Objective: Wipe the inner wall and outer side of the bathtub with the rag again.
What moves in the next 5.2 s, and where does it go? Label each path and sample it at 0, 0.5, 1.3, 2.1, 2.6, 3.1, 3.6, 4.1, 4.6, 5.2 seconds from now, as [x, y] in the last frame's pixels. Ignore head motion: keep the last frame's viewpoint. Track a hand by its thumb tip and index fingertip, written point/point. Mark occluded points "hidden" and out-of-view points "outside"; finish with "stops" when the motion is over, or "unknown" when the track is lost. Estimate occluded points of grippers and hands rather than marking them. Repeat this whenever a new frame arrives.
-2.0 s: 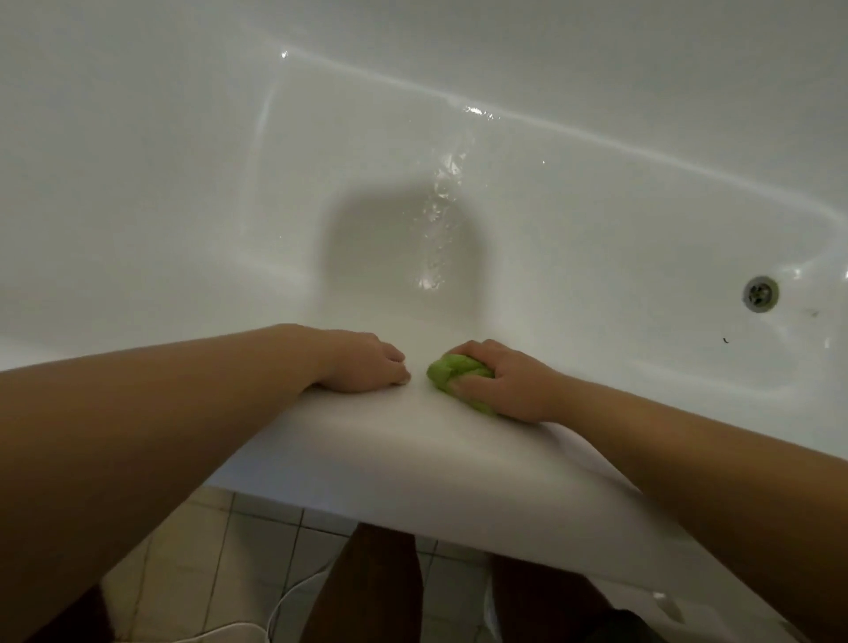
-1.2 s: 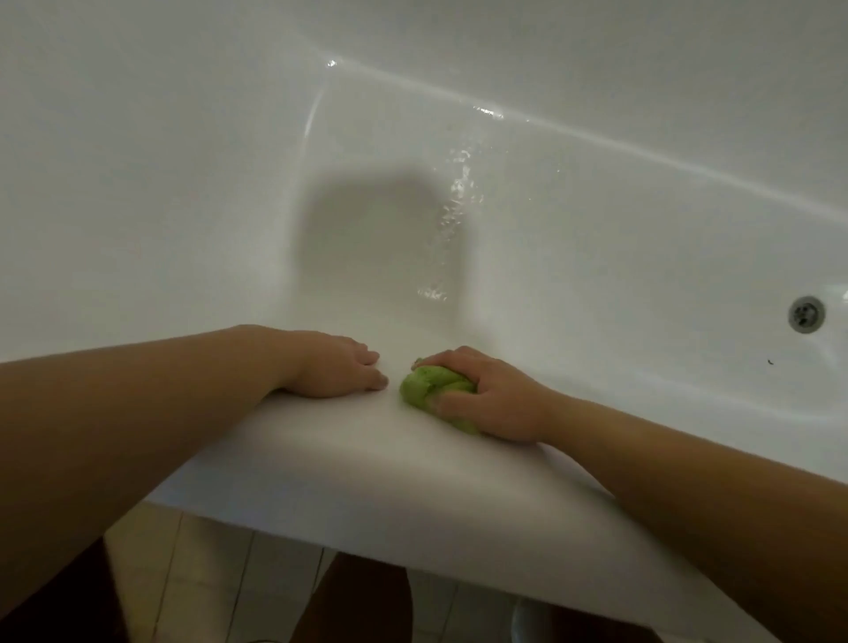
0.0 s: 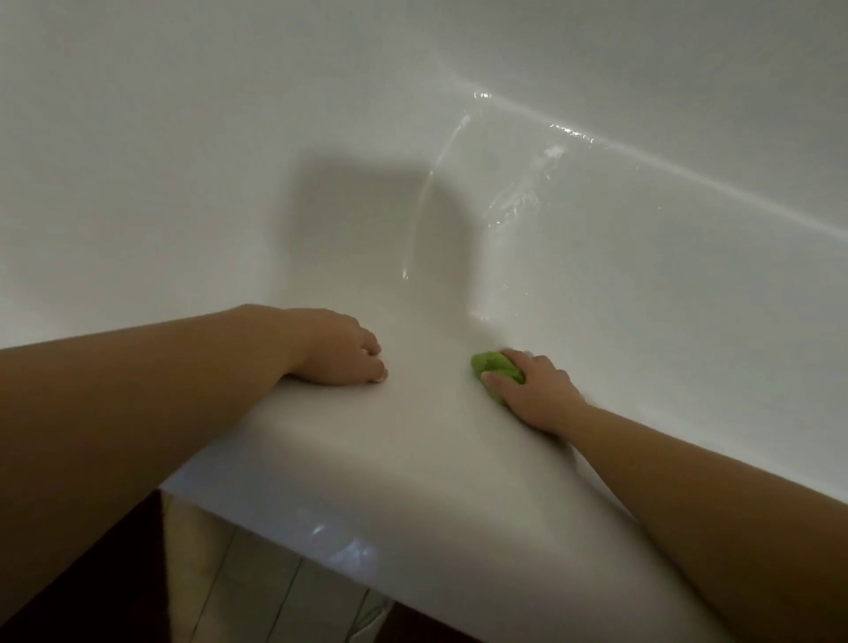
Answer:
green rag: [496, 370] [438, 374] [379, 358] [279, 339] [346, 308] [232, 250] [340, 266] [171, 100] [340, 205] [380, 231]
left hand: [384, 367]/[379, 346] [332, 344]/[341, 346] [200, 287]/[208, 262] [182, 252]/[210, 233] [164, 213]/[192, 205] [25, 96]/[67, 23] [21, 63]/outside [26, 26]/outside [240, 129]/[259, 66] [379, 268]/[390, 216]
right hand: [483, 373]/[497, 350] [430, 380]/[428, 346] [370, 366]/[371, 334] [278, 357]/[263, 308] [328, 309]/[360, 293] [210, 267]/[262, 215] [316, 269]/[368, 256] [121, 121]/[211, 87] [327, 215]/[373, 194] [499, 281]/[531, 249]

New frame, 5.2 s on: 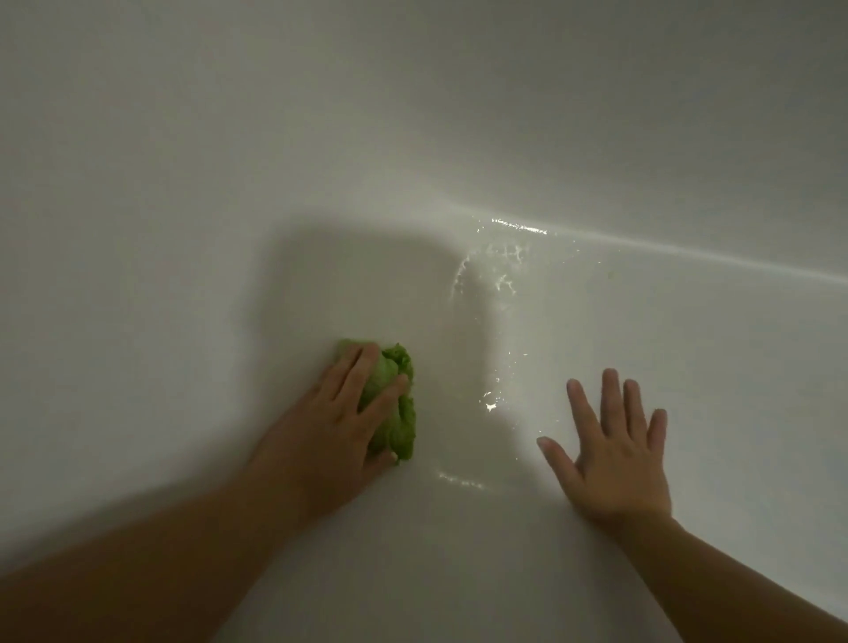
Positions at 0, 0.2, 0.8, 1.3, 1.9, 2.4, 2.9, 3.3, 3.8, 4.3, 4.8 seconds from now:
green rag: [387, 400] [426, 381] [483, 349] [466, 268] [510, 492] [576, 258] [592, 484] [650, 283] [665, 517] [739, 317] [754, 520]
left hand: [393, 451]/[396, 377] [425, 418]/[440, 347] [487, 400]/[498, 359] [454, 304]/[471, 237] [496, 528]/[525, 489] [589, 287]/[595, 238] [565, 510]/[610, 486] [659, 318]/[667, 269] [645, 543]/[686, 519] [751, 354]/[749, 309] [741, 551]/[770, 526]
right hand: [552, 435]/[580, 382] [559, 432]/[586, 379] [570, 423]/[592, 373] [593, 417]/[607, 372] [705, 464]/[723, 415] [718, 446]/[741, 402] [738, 467]/[749, 418] [760, 457]/[770, 411] [802, 493]/[810, 442] [839, 471]/outside outside

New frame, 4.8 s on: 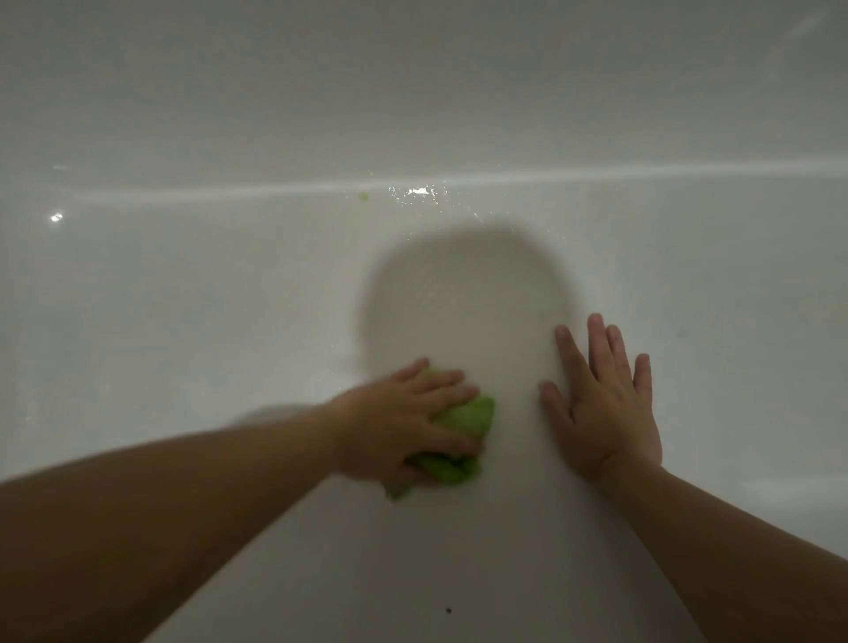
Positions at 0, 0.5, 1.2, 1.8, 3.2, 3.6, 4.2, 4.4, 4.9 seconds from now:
green rag: [449, 439] [478, 242] [512, 240] [557, 355] [579, 219] [623, 435] [640, 235] [664, 372] [682, 216]
left hand: [430, 475]/[470, 439] [490, 278]/[493, 233] [514, 281]/[531, 225] [544, 394]/[520, 314] [498, 347]/[476, 298] [525, 350]/[503, 298] [578, 344]/[559, 291] [580, 343]/[564, 290] [608, 348]/[586, 290]
right hand: [551, 381]/[568, 329] [577, 357]/[597, 305] [614, 351]/[633, 300] [640, 347]/[639, 309] [572, 249]/[565, 189] [635, 481]/[596, 417] [638, 280]/[620, 219] [668, 425]/[635, 359] [675, 258]/[664, 195]

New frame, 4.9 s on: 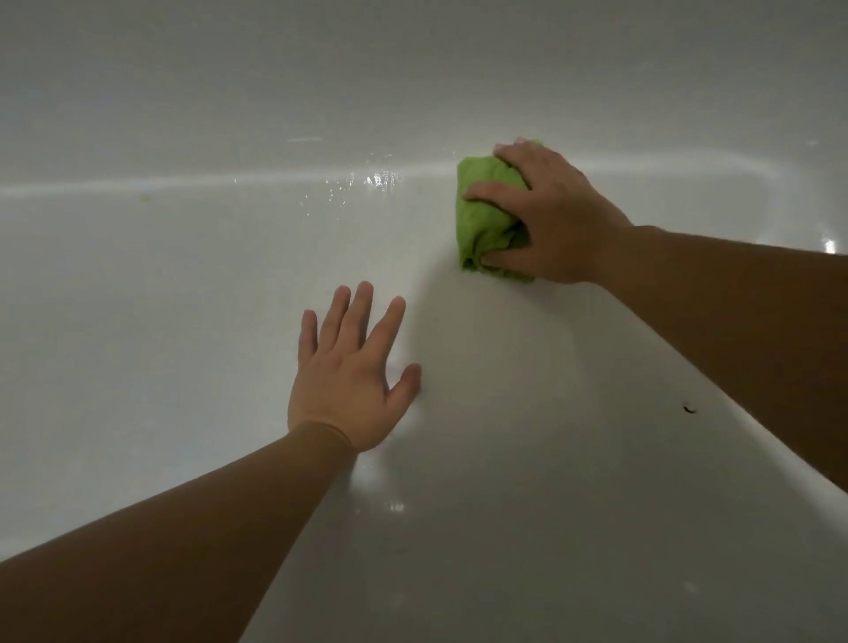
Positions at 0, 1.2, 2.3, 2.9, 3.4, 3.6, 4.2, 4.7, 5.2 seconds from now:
green rag: [492, 216] [533, 412] [530, 340] [584, 506] [596, 206] [607, 296] [649, 206] [683, 204] [730, 259]
left hand: [411, 360]/[392, 298] [452, 372]/[435, 308] [480, 374]/[464, 319] [488, 365]/[476, 313] [541, 334]/[528, 285] [541, 342]/[532, 292] [573, 311]/[570, 261] [582, 307]/[582, 259] [588, 332]/[583, 285]
right hand: [488, 262]/[475, 194] [537, 461]/[504, 391] [543, 379]/[518, 305] [604, 548]/[547, 457] [593, 239]/[576, 157] [614, 340]/[588, 277] [637, 242]/[645, 173] [669, 243]/[679, 180] [734, 292]/[740, 233]

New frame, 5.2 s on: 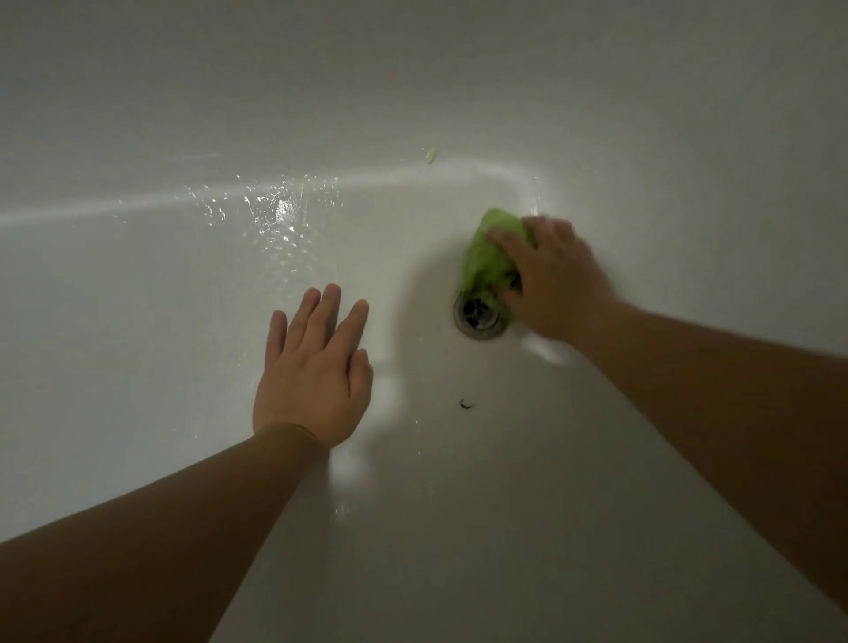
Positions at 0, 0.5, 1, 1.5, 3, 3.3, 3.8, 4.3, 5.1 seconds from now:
green rag: [492, 257] [513, 265] [392, 154] [467, 231] [528, 356] [496, 485] [514, 436] [514, 288] [491, 327]
left hand: [356, 346]/[355, 299] [353, 375]/[348, 320] [353, 333]/[346, 280] [352, 339]/[342, 285] [375, 375]/[372, 320] [361, 394]/[359, 339] [363, 397]/[355, 344] [364, 392]/[356, 339] [329, 418]/[316, 364]
right hand: [500, 287]/[495, 232] [513, 293]/[521, 238] [400, 176]/[397, 158] [463, 255]/[477, 220] [520, 383]/[535, 341] [501, 535]/[484, 468] [531, 471]/[501, 421] [514, 314]/[518, 277] [487, 349]/[494, 310]

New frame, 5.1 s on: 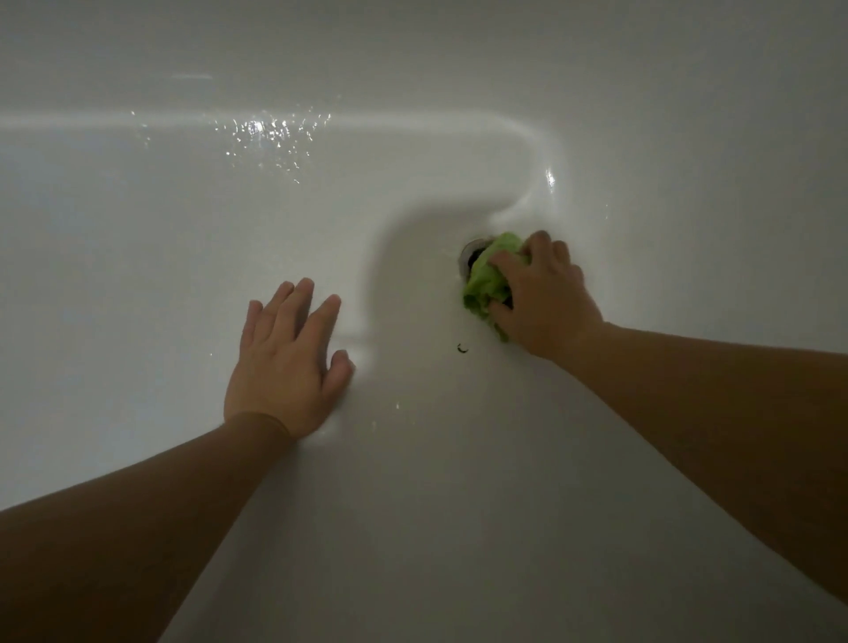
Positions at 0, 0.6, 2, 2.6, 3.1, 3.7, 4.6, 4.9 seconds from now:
green rag: [493, 280] [445, 251] hidden hidden hidden hidden hidden hidden
left hand: [337, 348]/[326, 299] [275, 346]/[276, 298] unknown
right hand: [487, 300]/[497, 264] [439, 276]/[447, 235] unknown

